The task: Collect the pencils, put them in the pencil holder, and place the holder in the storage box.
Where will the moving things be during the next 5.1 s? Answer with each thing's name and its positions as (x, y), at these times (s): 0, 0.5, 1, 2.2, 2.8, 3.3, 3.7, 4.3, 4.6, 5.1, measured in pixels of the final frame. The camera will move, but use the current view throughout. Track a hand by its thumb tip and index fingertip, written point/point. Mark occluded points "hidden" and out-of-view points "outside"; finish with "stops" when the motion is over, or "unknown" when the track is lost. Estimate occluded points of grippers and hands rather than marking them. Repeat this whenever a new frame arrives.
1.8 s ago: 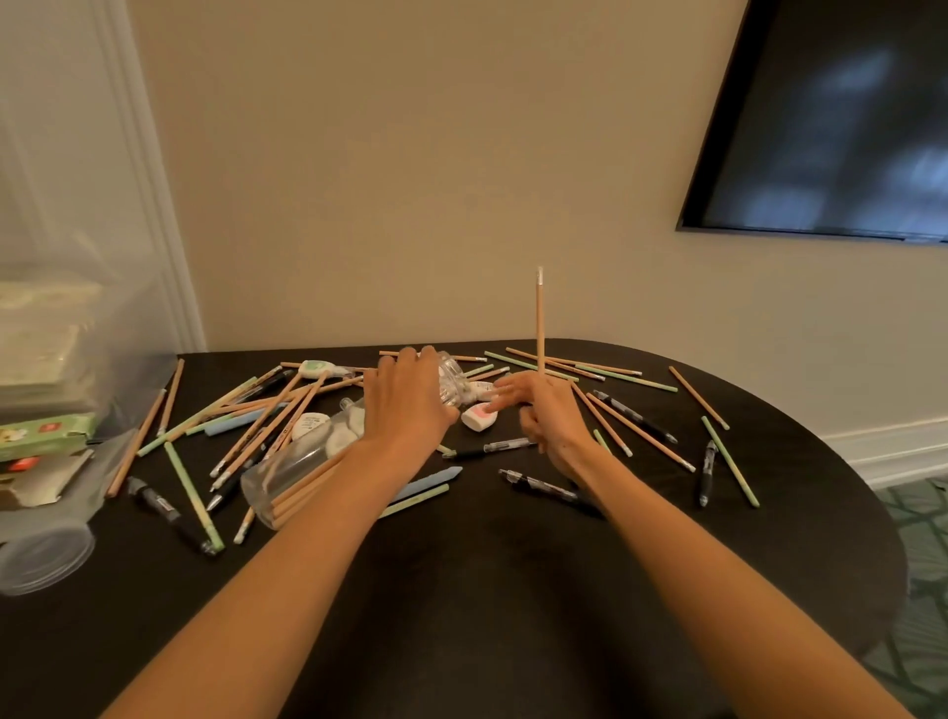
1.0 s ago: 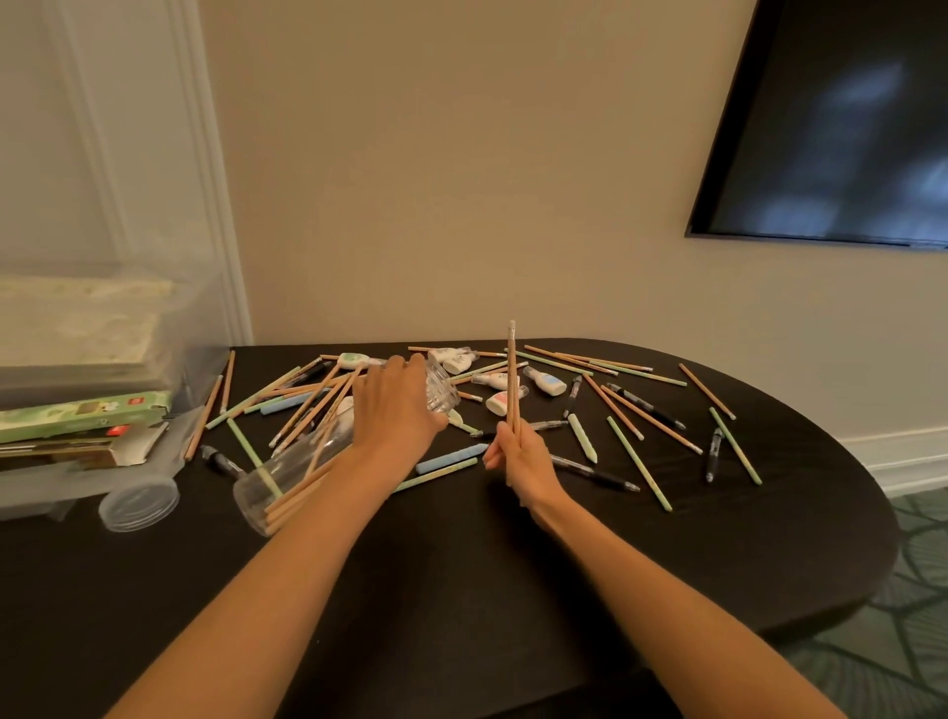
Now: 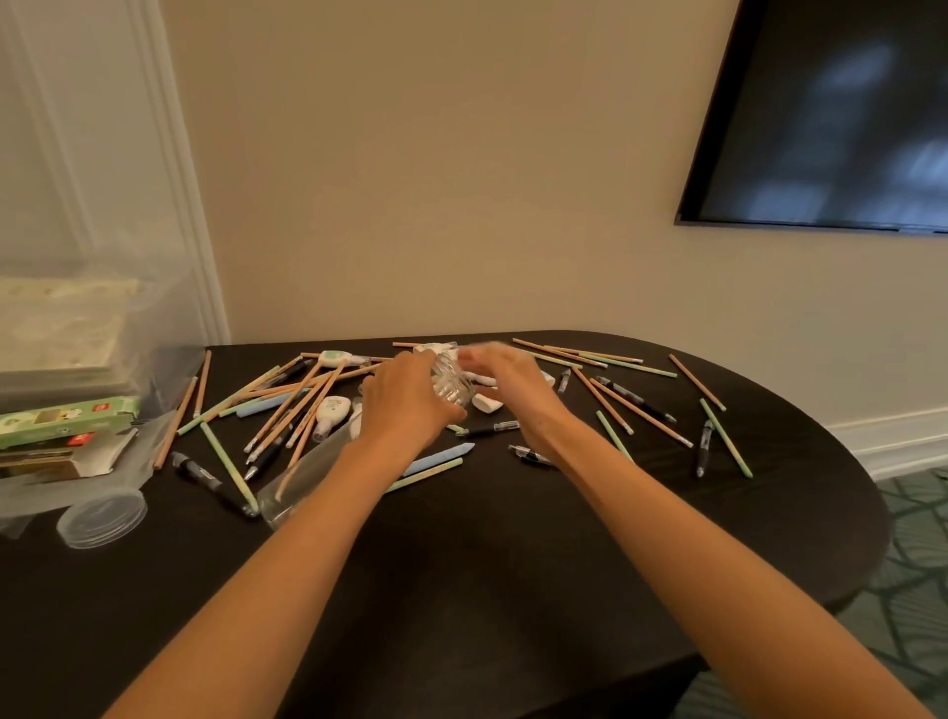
clear plastic pencil holder: (355, 445) (463, 415) (480, 398) (345, 402) (398, 449) (498, 366) (530, 359) (497, 344) (492, 341) (474, 346)
bunch of wooden pencils: (641, 412) (667, 408) (626, 385) (504, 377) hidden hidden hidden hidden hidden hidden
bunch of wooden pencils: (698, 381) (698, 381) (698, 381) (698, 381) (698, 381) (698, 381) (698, 377) (620, 339) (594, 321) (568, 327)
left hand: (465, 405)/(436, 355) (551, 387)/(525, 350) (562, 376)/(540, 340) (454, 387)/(444, 335) (505, 420)/(486, 368) (578, 355)/(561, 324) (599, 349)/(584, 321) (565, 331)/(548, 307) (558, 328)/(541, 307) (539, 328)/(524, 307)
right hand: (471, 352)/(458, 351) (634, 392)/(637, 395) (619, 397)/(624, 397) (522, 388)/(518, 414) (530, 315)/(502, 328) (633, 345)/(627, 346) (692, 382)/(704, 380) (619, 350)/(618, 353) (593, 333)/(592, 336) (560, 345)/(569, 342)

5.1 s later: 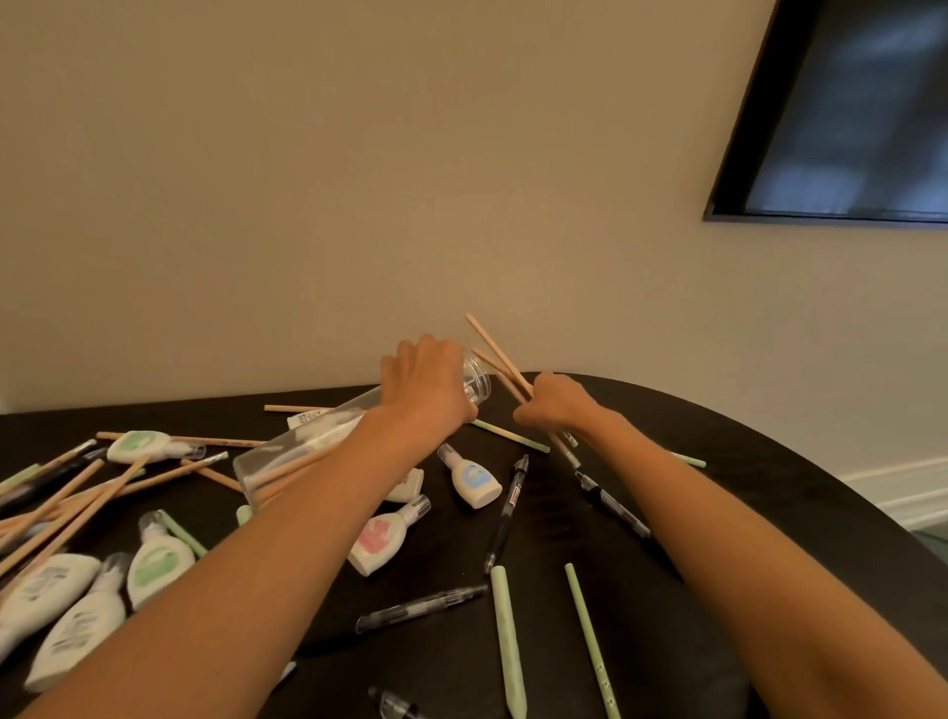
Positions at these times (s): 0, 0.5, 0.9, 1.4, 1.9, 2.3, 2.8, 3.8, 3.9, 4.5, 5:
clear plastic pencil holder: (355, 433) (139, 547) outside outside outside outside outside outside outside outside outside
bunch of wooden pencils: (526, 391) (434, 452) (238, 689) outside outside hidden hidden hidden hidden hidden hidden
bunch of wooden pencils: outside outside outside hidden hidden hidden outside (14, 637) (21, 639) (103, 586) (296, 658)
left hand: (471, 400)/(450, 361) (344, 473)/(309, 423) (149, 672)/(119, 572) outside outside outside outside outside outside outside outside/(53, 598)
right hand: (519, 410)/(530, 411) (411, 418)/(387, 441) (276, 607)/(224, 664) (115, 699)/outside (93, 614)/(89, 543) outside (37, 522)/(105, 505) outside outside (122, 470)/(118, 488) (290, 614)/(263, 625)

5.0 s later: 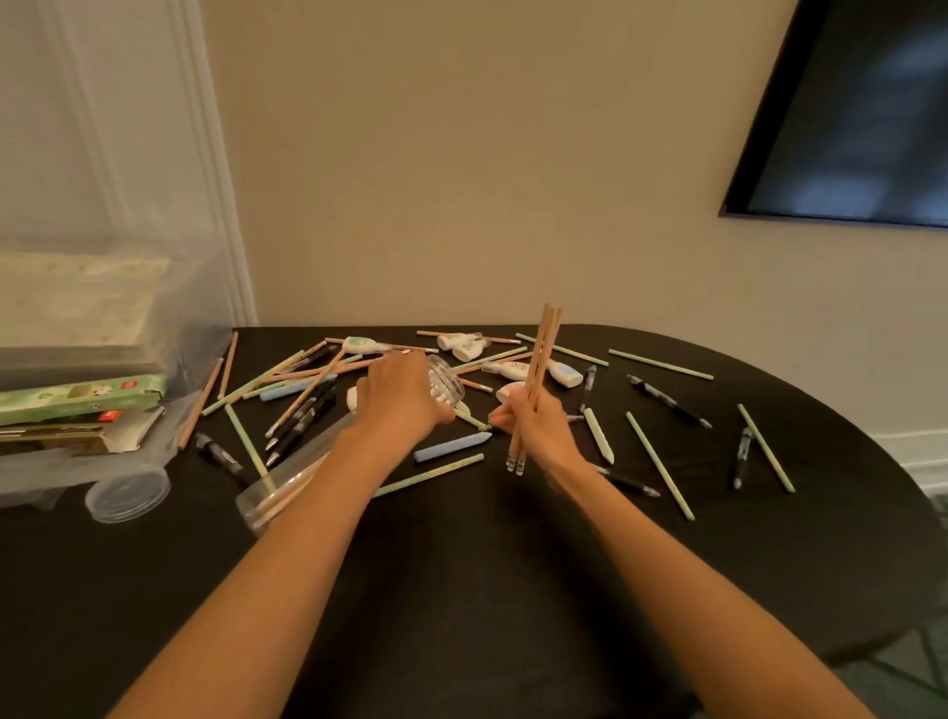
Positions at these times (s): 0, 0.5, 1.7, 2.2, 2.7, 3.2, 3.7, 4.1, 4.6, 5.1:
clear plastic pencil holder: (348, 445) (336, 421) (290, 409) (323, 375) (349, 362) (291, 368) (290, 364) (290, 358) (329, 394) (355, 441)
bunch of wooden pencils: (532, 390) (478, 380) hidden hidden hidden hidden hidden hidden hidden hidden
bunch of wooden pencils: hidden hidden (485, 357) (468, 350) (503, 360) (443, 337) (384, 355) (411, 338) (522, 311) (532, 394)
left hand: (452, 407)/(424, 365) (444, 387)/(419, 329) (390, 365)/(358, 334) (403, 338)/(380, 313) (424, 329)/(404, 305) (380, 328)/(347, 305) (373, 322)/(344, 298) (375, 315)/(346, 289) (426, 345)/(394, 311) (462, 396)/(428, 352)
right hand: (513, 388)/(497, 396) (496, 408)/(486, 419) (482, 363)/(481, 369) (464, 356)/(462, 341) (510, 354)/(511, 355) (442, 337)/(434, 326) (388, 360)/(376, 353) (416, 338)/(410, 323) (513, 319)/(516, 339) (502, 410)/(483, 427)

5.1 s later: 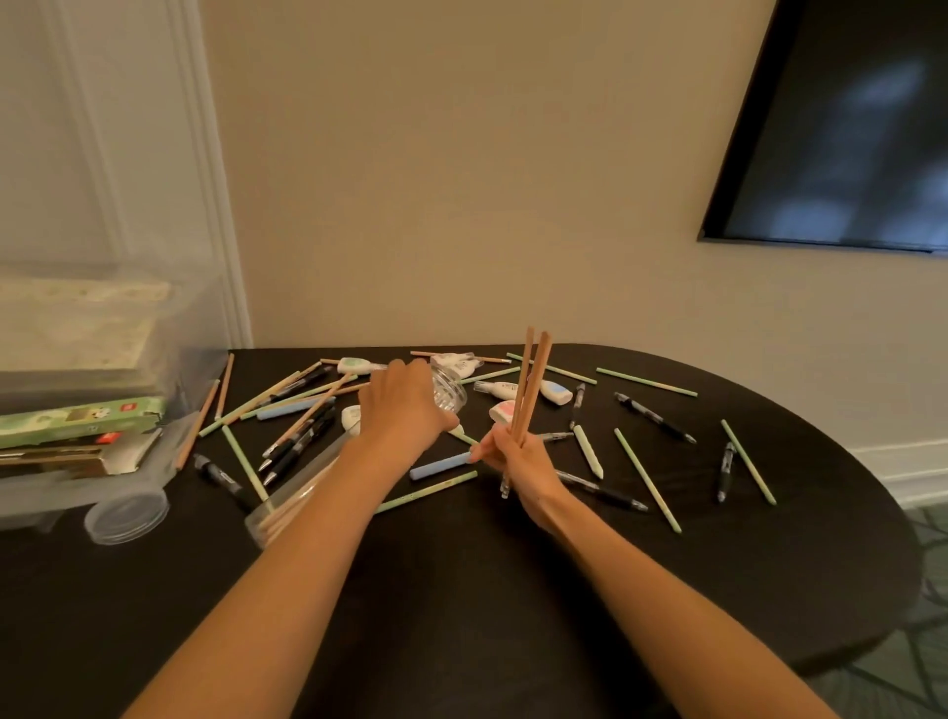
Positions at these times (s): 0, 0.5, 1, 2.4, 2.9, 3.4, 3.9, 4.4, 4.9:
clear plastic pencil holder: (353, 460) (332, 445) (343, 458) (190, 429) (208, 425) (215, 423) (277, 428) (353, 447) (356, 458)
bunch of wooden pencils: (523, 412) (479, 404) (475, 397) hidden hidden hidden hidden hidden hidden
bunch of wooden pencils: (304, 418) (304, 418) hidden (299, 413) (358, 359) (360, 346) (460, 311) (537, 403) (547, 377)
left hand: (456, 415)/(423, 372) (442, 417)/(423, 359) (440, 424)/(433, 384) (279, 376)/(244, 358) (304, 365)/(273, 352) (316, 363)/(287, 348) (379, 374)/(346, 351) (458, 405)/(423, 366) (467, 428)/(436, 376)
right hand: (494, 428)/(476, 444) (486, 425)/(479, 444) (501, 410)/(480, 401) (316, 400)/(299, 391) (363, 370)/(357, 368) (362, 364)/(363, 360) (435, 330)/(419, 324) (526, 360)/(515, 369) (533, 347)/(526, 363)

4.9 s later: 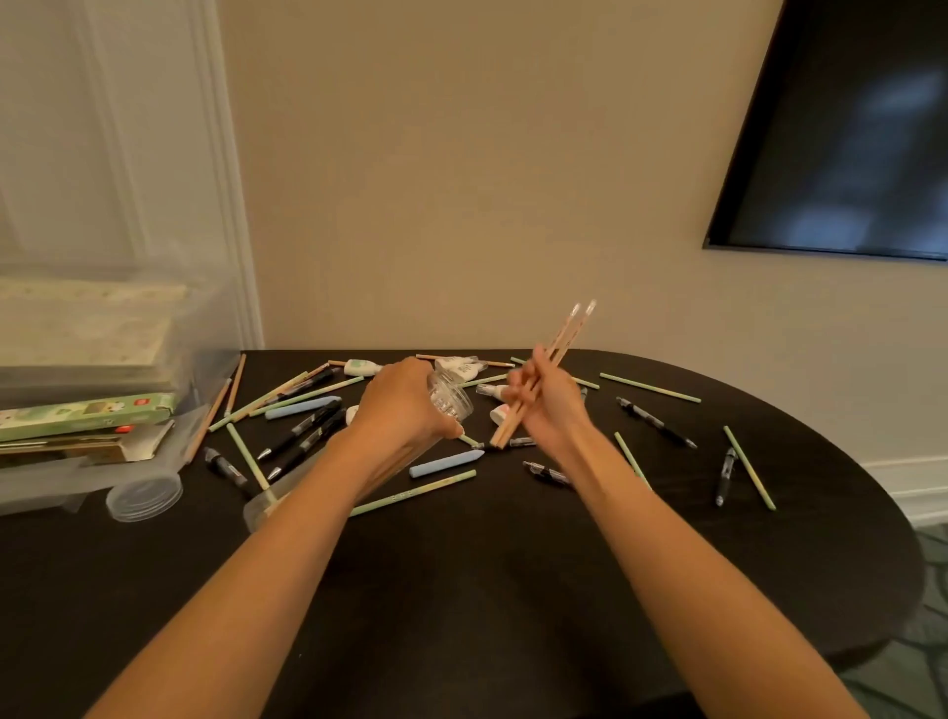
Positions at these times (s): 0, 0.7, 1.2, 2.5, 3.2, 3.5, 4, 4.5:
clear plastic pencil holder: (355, 452) (368, 460) (346, 431) (382, 373) (343, 418) (339, 439) (323, 459) (304, 479)
bunch of wooden pencils: (541, 377) (442, 367) hidden hidden hidden hidden hidden hidden
bunch of wooden pencils: hidden hidden hidden (480, 352) (468, 344) (466, 350) (458, 373) (448, 364)
left hand: (463, 425)/(435, 375) (450, 415)/(429, 399) (420, 377)/(387, 357) (428, 350)/(408, 329) (412, 360)/(386, 351) (410, 373)/(376, 362) (396, 384)/(357, 371) (395, 431)/(363, 401)
right hand: (529, 348)/(522, 363) (449, 334)/(447, 332) (465, 343)/(450, 349) (484, 364)/(489, 358) (482, 364)/(470, 344) (490, 375)/(477, 356) (490, 385)/(459, 365) (483, 353)/(453, 338)

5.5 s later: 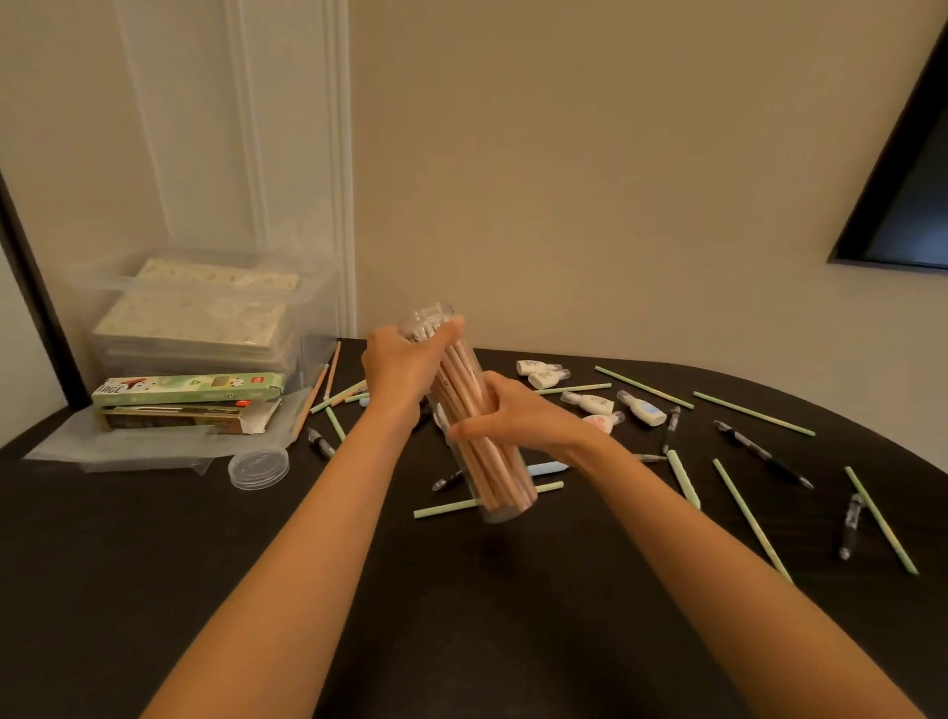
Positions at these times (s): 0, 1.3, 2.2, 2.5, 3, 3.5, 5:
clear plastic pencil holder: (468, 414) (472, 370) (583, 384) (616, 388) (626, 412) (642, 415) (616, 415)
bunch of wooden pencils: (317, 388) (360, 377) (460, 359) (523, 361) (528, 431) (489, 355) (506, 377)
left hand: (460, 317)/(444, 338) (359, 379)/(355, 374) (510, 321)/(511, 317) (545, 272)/(540, 322) (558, 360)/(560, 385) (461, 302)/(469, 318) (467, 349)/(488, 345)
right hand: (448, 431)/(455, 385) (451, 376)/(464, 347) (557, 390)/(575, 356) (589, 394)/(607, 358) (601, 422)/(620, 379) (633, 442)/(639, 388) (593, 428)/(596, 372)

